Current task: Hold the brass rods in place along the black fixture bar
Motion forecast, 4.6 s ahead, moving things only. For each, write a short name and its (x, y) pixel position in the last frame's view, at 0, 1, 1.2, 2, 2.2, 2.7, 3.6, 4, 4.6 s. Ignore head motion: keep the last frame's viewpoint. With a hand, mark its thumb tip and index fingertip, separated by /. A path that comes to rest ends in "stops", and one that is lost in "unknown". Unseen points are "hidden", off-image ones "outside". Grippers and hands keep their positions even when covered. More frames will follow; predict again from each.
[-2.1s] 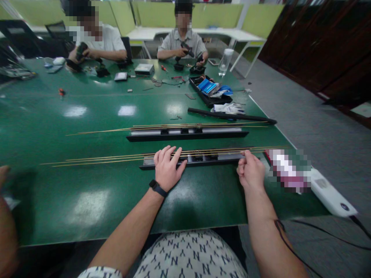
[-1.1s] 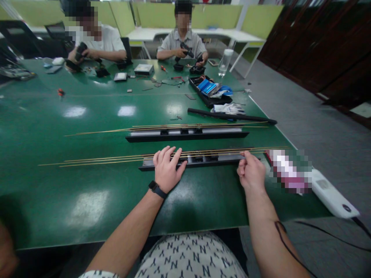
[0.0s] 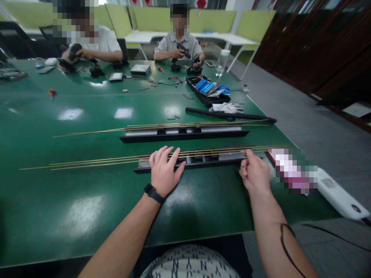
thin brass rod: (154, 161) (159, 161) (160, 161) (160, 161) (160, 161) (160, 161) (160, 160) (160, 161) (164, 160)

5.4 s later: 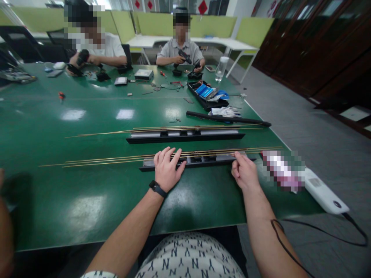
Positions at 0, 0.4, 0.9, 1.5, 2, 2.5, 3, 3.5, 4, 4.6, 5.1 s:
thin brass rod: (157, 160) (164, 160) (162, 160) (155, 160) (163, 160) (160, 160) (155, 160) (157, 160) (165, 160) (165, 160) (155, 160)
right hand: (235, 152)/(232, 155) (244, 150)/(242, 154) (242, 150)/(239, 154) (231, 152)/(228, 154) (245, 150)/(243, 153) (240, 151)/(237, 153) (232, 152)/(229, 155) (235, 151)/(233, 154) (246, 150)/(243, 153) (246, 150)/(242, 153) (232, 152)/(229, 155)

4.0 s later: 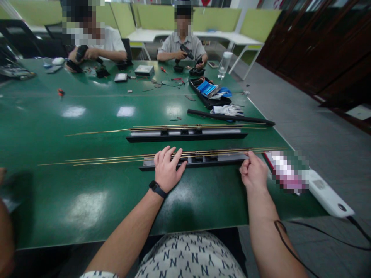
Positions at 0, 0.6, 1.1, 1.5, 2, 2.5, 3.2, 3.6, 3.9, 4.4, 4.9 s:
thin brass rod: (166, 159) (166, 159) (155, 159) (155, 160) (154, 159) (154, 160) (155, 160) (158, 160) (163, 158) stops
right hand: (248, 150)/(246, 153) (248, 150)/(244, 154) (235, 153)/(231, 155) (235, 152)/(231, 155) (235, 152)/(232, 155) (235, 151)/(233, 155) (235, 151)/(233, 155) (239, 151)/(236, 154) (245, 150)/(243, 154) stops

